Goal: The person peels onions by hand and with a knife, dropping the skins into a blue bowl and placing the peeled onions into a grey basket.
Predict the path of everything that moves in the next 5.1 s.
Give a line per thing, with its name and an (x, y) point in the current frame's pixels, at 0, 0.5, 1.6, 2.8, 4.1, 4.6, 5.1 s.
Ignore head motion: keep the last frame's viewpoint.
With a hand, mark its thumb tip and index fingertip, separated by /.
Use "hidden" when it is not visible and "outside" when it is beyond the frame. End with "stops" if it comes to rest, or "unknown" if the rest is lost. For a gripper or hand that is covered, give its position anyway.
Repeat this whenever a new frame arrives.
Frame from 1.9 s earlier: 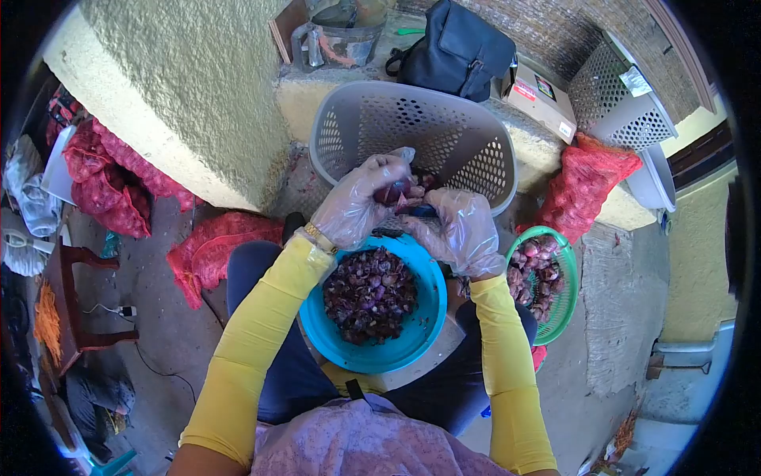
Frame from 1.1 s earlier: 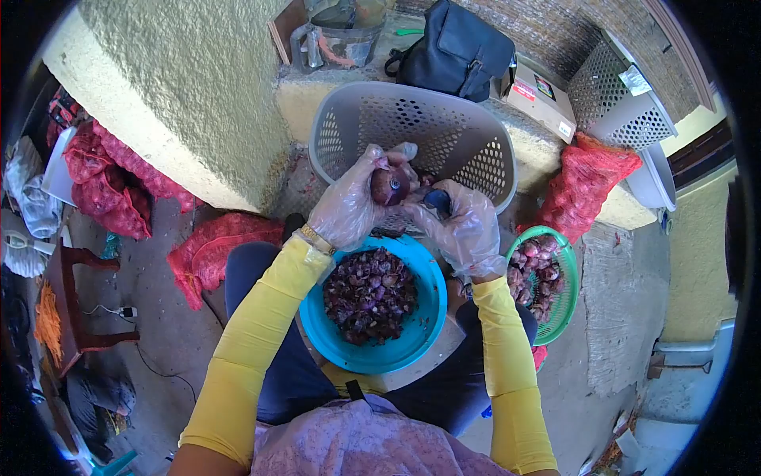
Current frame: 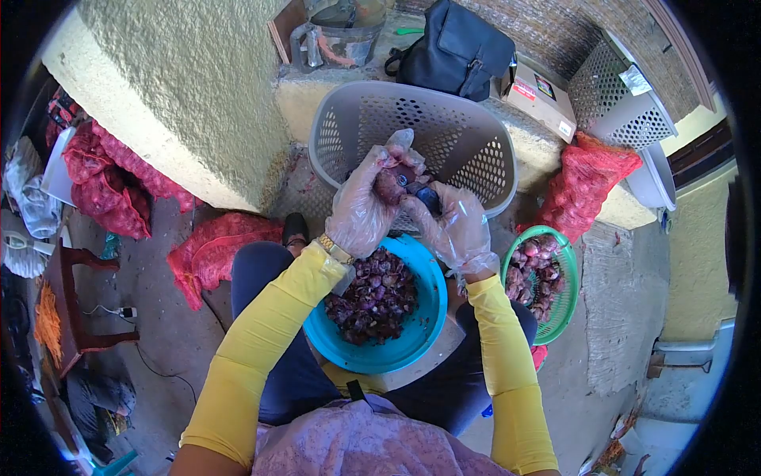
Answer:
small blue-handled knife: (423, 193) (426, 195) (418, 226) (419, 219) (414, 222) (423, 227) (431, 201)
left hand: (380, 153)/(398, 155) (388, 153)/(405, 158) (376, 158)/(395, 155) (380, 147)/(405, 140) (368, 144)/(389, 148) (375, 153)/(397, 149) (383, 167)/(406, 160)
right hand: (406, 206)/(419, 200) (409, 200)/(416, 206) (398, 244)/(420, 221) (395, 236)/(413, 223) (404, 241)/(413, 218) (404, 234)/(417, 226) (406, 218)/(422, 196)

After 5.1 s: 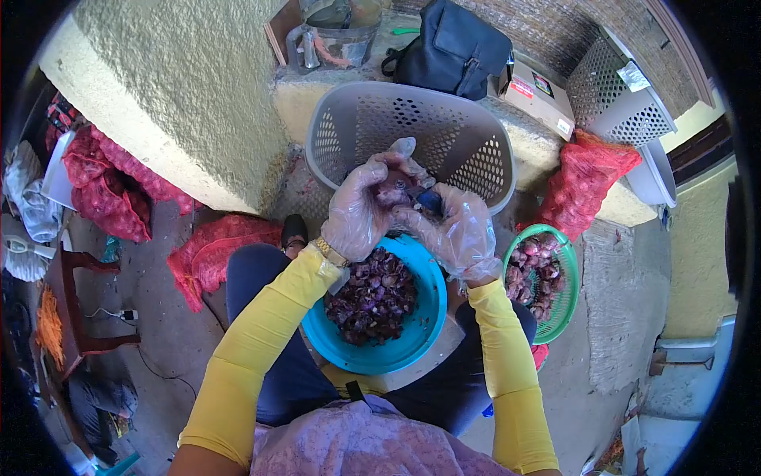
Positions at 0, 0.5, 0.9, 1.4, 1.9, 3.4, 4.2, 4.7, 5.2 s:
small blue-handled knife: (424, 200) (422, 202) (424, 201) (423, 204) (414, 217) (424, 201) (394, 244) (424, 201) (422, 197)
left hand: (377, 166)/(399, 159) (382, 167)/(402, 161) (379, 168)/(401, 158) (383, 169)/(404, 159) (384, 164)/(403, 159) (388, 161)/(412, 158) (369, 146)/(393, 158) (379, 156)/(405, 159) (378, 160)/(397, 153)
right hand: (400, 217)/(417, 195) (398, 216)/(417, 206) (402, 213)/(422, 207) (402, 211)/(415, 207) (393, 230)/(413, 218) (404, 210)/(425, 198) (382, 262)/(407, 239) (395, 213)/(414, 200) (399, 210)/(423, 201)

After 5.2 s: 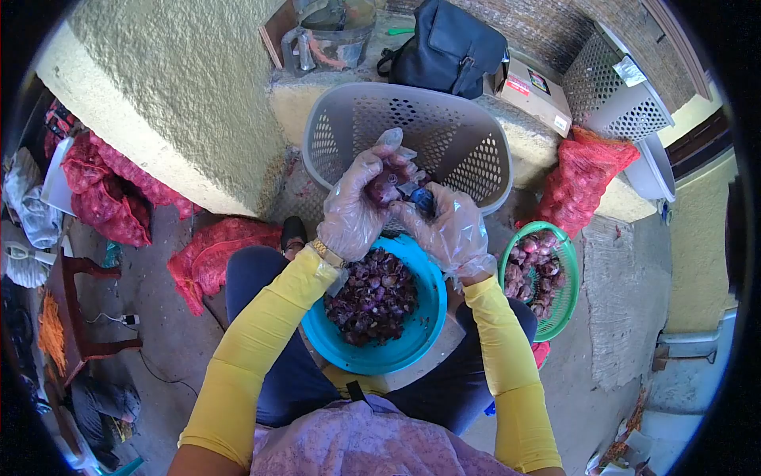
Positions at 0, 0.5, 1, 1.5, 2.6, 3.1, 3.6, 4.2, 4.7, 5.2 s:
red onion: (384, 187) (386, 187) (390, 194) (388, 186) (398, 197) (400, 198) (393, 187) stops
small blue-handled knife: (417, 196) (415, 197) (416, 199) (405, 232) (433, 194) (440, 188) (425, 196) (420, 200) (422, 197) (422, 203)
left hand: (373, 161)/(392, 153) (377, 167)/(392, 150) (385, 165)/(401, 156) (378, 160)/(397, 152) (391, 167)/(411, 164) (392, 168)/(411, 161) (374, 158)/(406, 159) stops
right hand: (395, 210)/(419, 200) (394, 210)/(411, 202) (400, 204)/(409, 207) (391, 249)/(407, 229) (413, 199)/(430, 196) (419, 192)/(437, 196) (401, 213)/(427, 198) (399, 213)/(418, 203) (402, 209)/(420, 198) (404, 210)/(413, 203)

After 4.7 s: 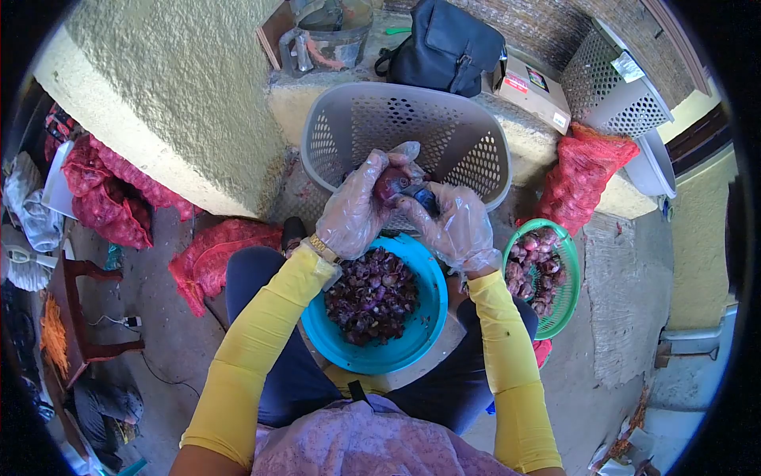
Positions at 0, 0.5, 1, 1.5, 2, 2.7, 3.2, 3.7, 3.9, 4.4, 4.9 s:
small blue-handled knife: (420, 195) (420, 202) (400, 239) (423, 200) (425, 196) (413, 192) (414, 194) (416, 191) (418, 192) stops
left hand: (372, 155)/(406, 160) (371, 155)/(402, 160) (362, 148)/(396, 157) (374, 153)/(402, 145) (369, 155)/(403, 163) (358, 151)/(388, 161) stops
right hand: (400, 207)/(418, 197) (402, 209)/(411, 202) (389, 256)/(406, 230) (405, 212)/(423, 199) (407, 208)/(421, 197) (395, 204)/(404, 201) (396, 204)/(401, 204) (399, 199)/(402, 200) (399, 198)/(404, 200) (399, 206)/(408, 208) (405, 204)/(417, 202)

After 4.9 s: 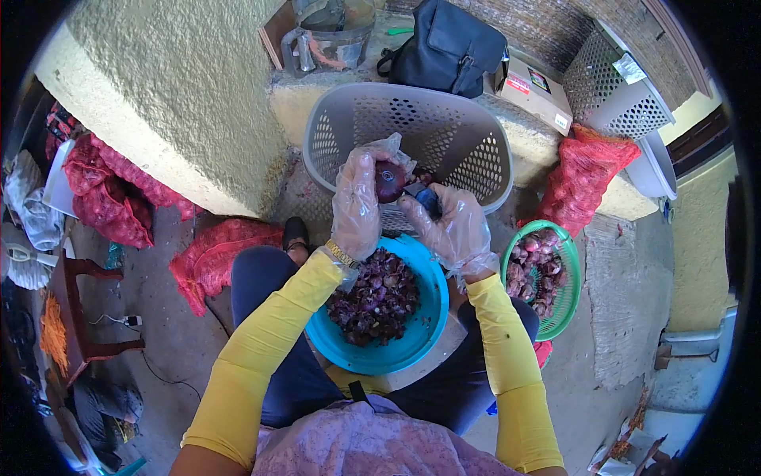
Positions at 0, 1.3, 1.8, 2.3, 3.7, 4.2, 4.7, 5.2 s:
red onion: (389, 181) (392, 181) (394, 193) (394, 195) (391, 201) (392, 202) (387, 190) (386, 185)
small blue-handled knife: (423, 196) (419, 203) (421, 200) (419, 206) (417, 207) (413, 212) (435, 197) (442, 183)
left hand: (361, 155)/(391, 162) (367, 155)/(394, 164) (374, 154)/(403, 172) (378, 155)/(404, 173) (377, 151)/(406, 177) (379, 152)/(406, 177) (369, 152)/(400, 168) (373, 156)/(397, 168)
right hand: (407, 204)/(419, 203) (399, 212)/(413, 208) (401, 219)/(426, 202) (402, 218)/(422, 205) (400, 226)/(429, 213) (399, 227)/(427, 216) (414, 206)/(438, 202) (429, 187)/(436, 186)

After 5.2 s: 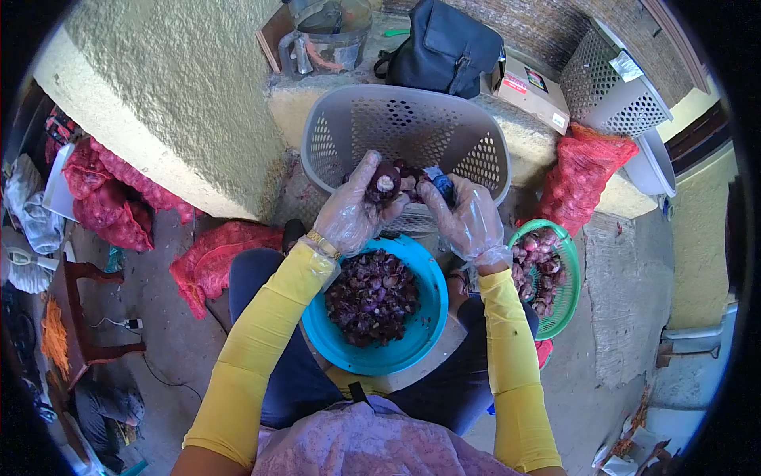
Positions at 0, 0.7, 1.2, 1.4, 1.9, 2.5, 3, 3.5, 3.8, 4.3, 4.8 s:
red onion: (383, 186) (388, 182) (396, 182) (400, 183) (394, 175) (394, 176) (397, 177) (385, 170) (384, 174) hidden hidden
small blue-handled knife: (439, 183) (422, 188) (422, 186) (424, 184) (426, 185) (423, 187) (421, 191) (407, 237) (411, 237) (417, 234) (419, 224)
left hand: (370, 157)/(394, 169) (374, 158)/(398, 163) (377, 161)/(405, 157) (384, 164)/(406, 152) (375, 159)/(397, 149) (374, 157)/(400, 146) (381, 158)/(402, 145) (366, 148)/(391, 144) (367, 152)/(386, 153) (358, 148)/(378, 158) (415, 200)/(414, 204)
right hand: (425, 187)/(433, 187) (406, 202)/(422, 196) (397, 203)/(416, 195) (399, 198)/(407, 196) (406, 190)/(410, 192) (406, 195)/(417, 192) (404, 197)/(410, 185) (400, 263)/(420, 235) (397, 262)/(422, 235) (407, 255)/(425, 238) (426, 239)/(436, 221)

